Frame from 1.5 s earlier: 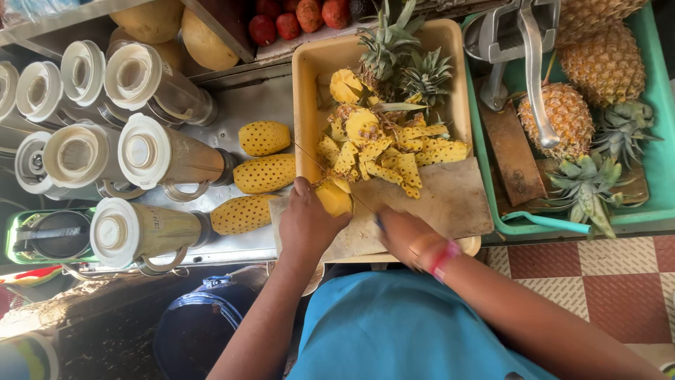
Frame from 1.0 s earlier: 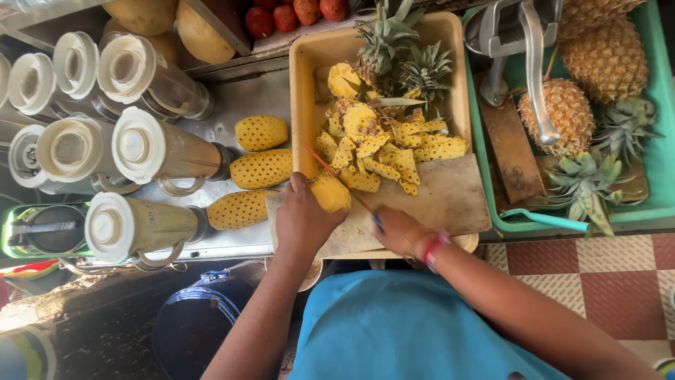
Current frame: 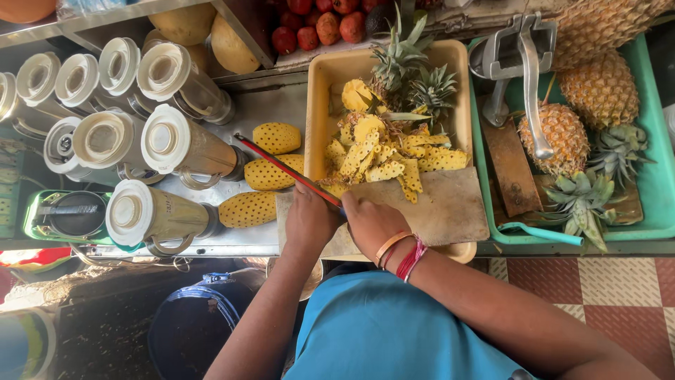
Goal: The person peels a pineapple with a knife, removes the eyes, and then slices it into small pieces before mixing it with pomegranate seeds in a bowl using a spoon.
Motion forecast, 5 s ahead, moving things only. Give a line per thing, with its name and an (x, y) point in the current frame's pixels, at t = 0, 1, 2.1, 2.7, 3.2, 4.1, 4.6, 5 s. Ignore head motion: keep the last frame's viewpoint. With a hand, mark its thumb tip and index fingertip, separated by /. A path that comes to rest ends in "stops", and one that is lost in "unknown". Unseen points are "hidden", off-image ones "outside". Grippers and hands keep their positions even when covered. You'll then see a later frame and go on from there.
red knife with blue handle: (298, 177) (327, 174) (389, 239) (316, 176) (333, 191) (363, 208) (363, 208) (395, 223)
right hand: (361, 215)/(360, 207) (375, 223)/(373, 213) (408, 270)/(413, 269) (371, 221)/(369, 205) (381, 238)/(381, 226) (387, 247)/(389, 236) (383, 249)/(388, 245) (426, 266)/(427, 261)

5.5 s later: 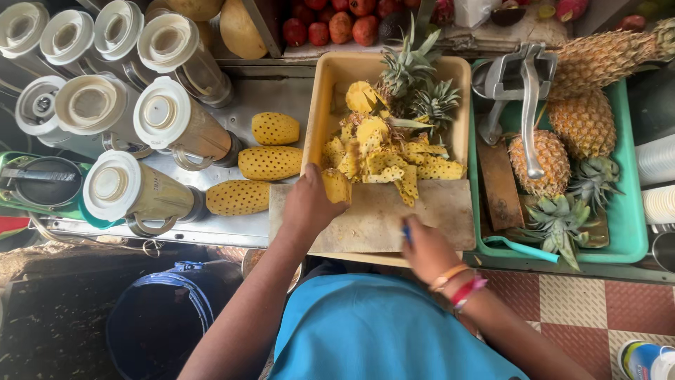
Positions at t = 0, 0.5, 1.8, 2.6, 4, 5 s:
red knife with blue handle: (404, 216) (342, 195) (340, 176) (311, 165) (372, 215) (342, 173)
left hand: (346, 208)/(313, 171) (346, 203)/(319, 178) (351, 204)/(318, 177) (350, 202)/(325, 179) (352, 205)/(321, 175) (351, 207)/(319, 176)
right hand: (404, 238)/(404, 221) (384, 238)/(384, 221) (364, 218)/(367, 216) (365, 211)/(365, 201) (385, 248)/(387, 239) (379, 229)/(383, 215)

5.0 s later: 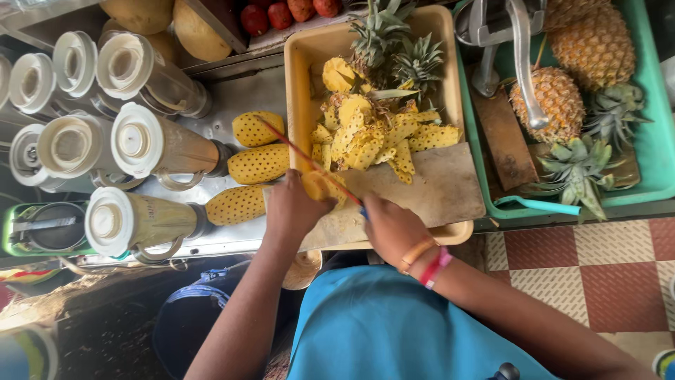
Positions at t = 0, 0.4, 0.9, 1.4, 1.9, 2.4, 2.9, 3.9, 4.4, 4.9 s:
red knife with blue handle: (320, 169) (349, 202) (369, 211) (359, 201) (417, 191) (374, 115) (383, 225) (407, 175) (408, 155) (420, 186)
peeled pineapple: (322, 188) (320, 187) (318, 187) (305, 186) (295, 220) (282, 221) (244, 262) (266, 172) (255, 166) (255, 166)
left hand: (335, 202)/(298, 175) (333, 202)/(298, 179) (333, 201)/(297, 175) (318, 192)/(283, 171) (300, 245)/(276, 207) (304, 237)/(268, 199) (255, 246)/(233, 243) (279, 165)/(268, 151) (308, 208)/(277, 187) (309, 216)/(274, 191)
right hand: (368, 220)/(370, 205) (391, 246)/(393, 232) (395, 245)/(396, 232) (387, 242)/(393, 245) (464, 209)/(472, 197) (416, 151)/(429, 140) (433, 222)/(442, 208) (439, 203)/(454, 186) (451, 175)/(494, 151) (502, 16)/outside

